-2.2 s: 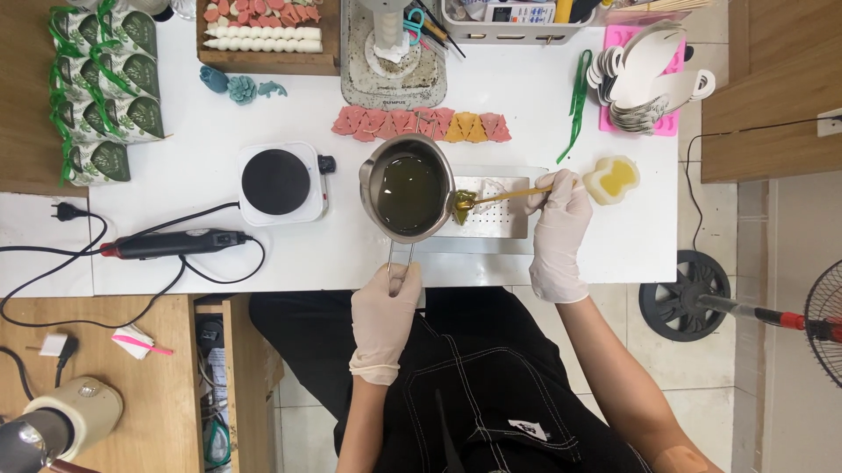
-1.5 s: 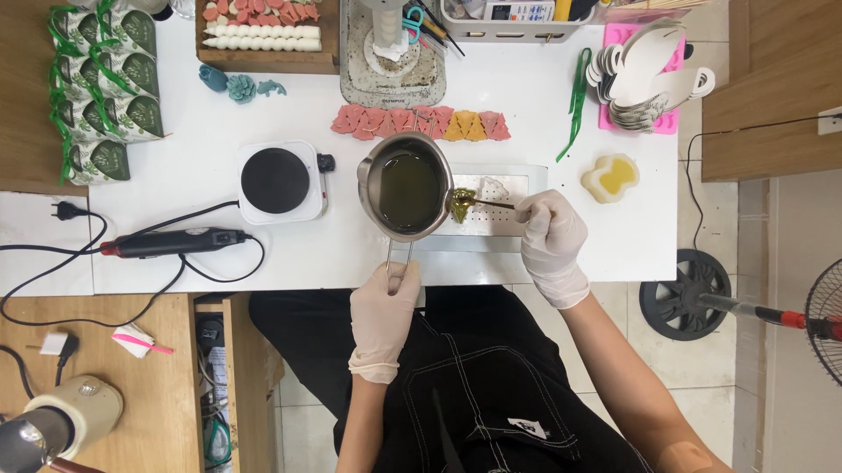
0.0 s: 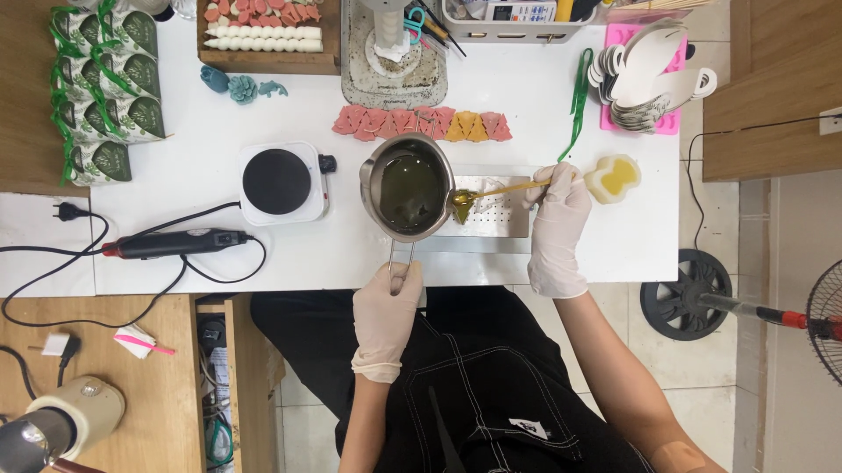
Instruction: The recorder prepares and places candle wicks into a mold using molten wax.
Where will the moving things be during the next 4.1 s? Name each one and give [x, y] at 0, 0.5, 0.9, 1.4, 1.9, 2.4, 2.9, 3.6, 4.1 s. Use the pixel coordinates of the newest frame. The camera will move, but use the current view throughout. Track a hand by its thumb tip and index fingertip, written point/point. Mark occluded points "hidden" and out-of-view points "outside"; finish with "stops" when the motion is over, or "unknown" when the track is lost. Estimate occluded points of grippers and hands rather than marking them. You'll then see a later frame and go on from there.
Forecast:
steel melting pot with wire handle: [408, 187] [404, 186] [407, 187] [426, 189] [422, 189] [407, 188] [406, 187] [428, 186] [427, 191]
long gold spoon: [505, 189] [507, 197] [504, 203] [483, 190] [486, 190] [508, 194] [502, 205] [481, 186] [490, 188]
right hand: [567, 165]/[542, 183] [563, 183]/[547, 194] [544, 194]/[532, 206] [522, 172]/[508, 183] [542, 164]/[520, 182] [568, 171]/[544, 189] [550, 197]/[537, 206] [525, 168]/[508, 181] [549, 162]/[525, 180]

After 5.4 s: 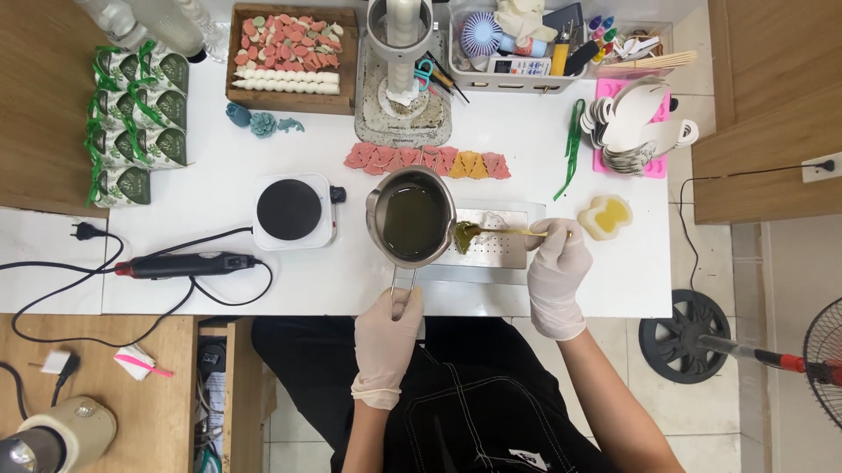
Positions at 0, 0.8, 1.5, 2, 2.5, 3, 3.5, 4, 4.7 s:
steel melting pot with wire handle: [412, 217] [431, 217] [407, 215] [407, 213] [422, 215] [430, 216] [411, 216] [405, 217] [419, 217]
long gold spoon: [507, 231] [476, 224] [503, 223] [501, 233] [482, 216] [480, 219] [505, 223] [508, 231] [486, 219]
right hand: [549, 224]/[537, 233] [527, 202]/[507, 216] [561, 204]/[539, 220] [538, 231]/[530, 238] [533, 202]/[516, 210] [530, 194]/[511, 211] [560, 203]/[537, 218] [560, 220]/[544, 229] [535, 204]/[521, 213]

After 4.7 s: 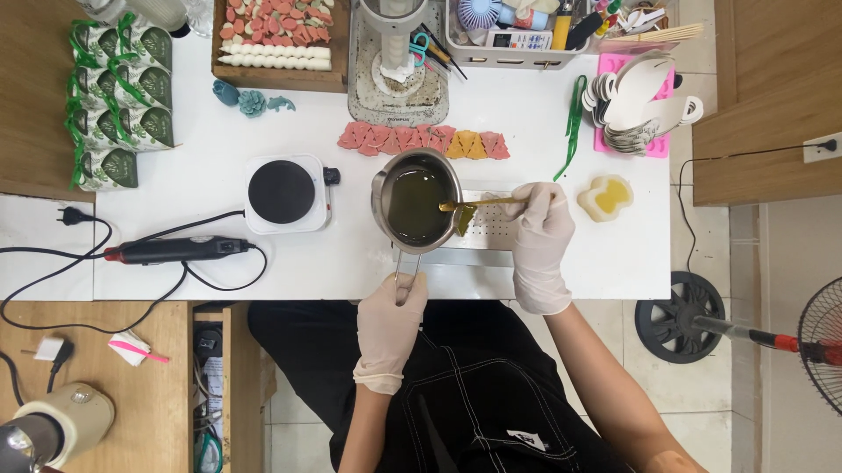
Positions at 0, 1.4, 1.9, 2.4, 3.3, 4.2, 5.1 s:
steel melting pot with wire handle: [417, 200] [403, 201] [403, 203] [400, 205] [262, 171] [262, 186] [265, 175]
long gold spoon: [487, 202] [510, 213] [510, 216] [414, 227] [289, 196] stops
left hand: [425, 280]/[423, 287] [414, 278]/[413, 290] [414, 281]/[414, 292] [413, 282]/[414, 292] [301, 227]/[309, 241] [293, 240]/[305, 252] [285, 260]/[263, 255]
right hand: [539, 188]/[523, 197] [564, 200]/[547, 211] [547, 211]/[536, 221] [459, 224]/[442, 228] [428, 288]/[421, 269] [452, 250]/[461, 190] [454, 244]/[463, 184]

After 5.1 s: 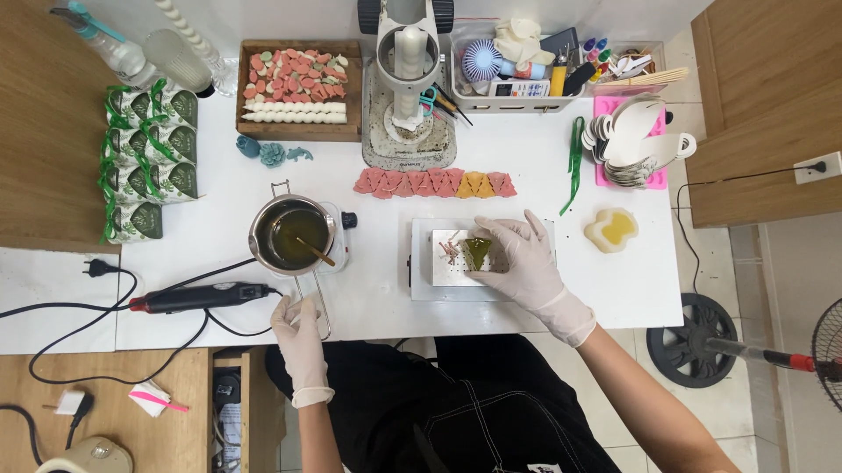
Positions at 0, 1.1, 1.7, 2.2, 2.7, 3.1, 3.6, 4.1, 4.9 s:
triangular mold with green wax: [476, 251] [493, 143] [475, 132] stops
left hand: [310, 301]/[288, 298] [296, 326]/[255, 329] unknown
right hand: [472, 277]/[478, 221] [490, 173]/[493, 117] [470, 163]/[472, 118] [465, 163]/[465, 122] [469, 162]/[473, 120] [515, 160]/[516, 138] [575, 219]/[575, 196] [704, 191]/[691, 142] [477, 318]/[456, 306]

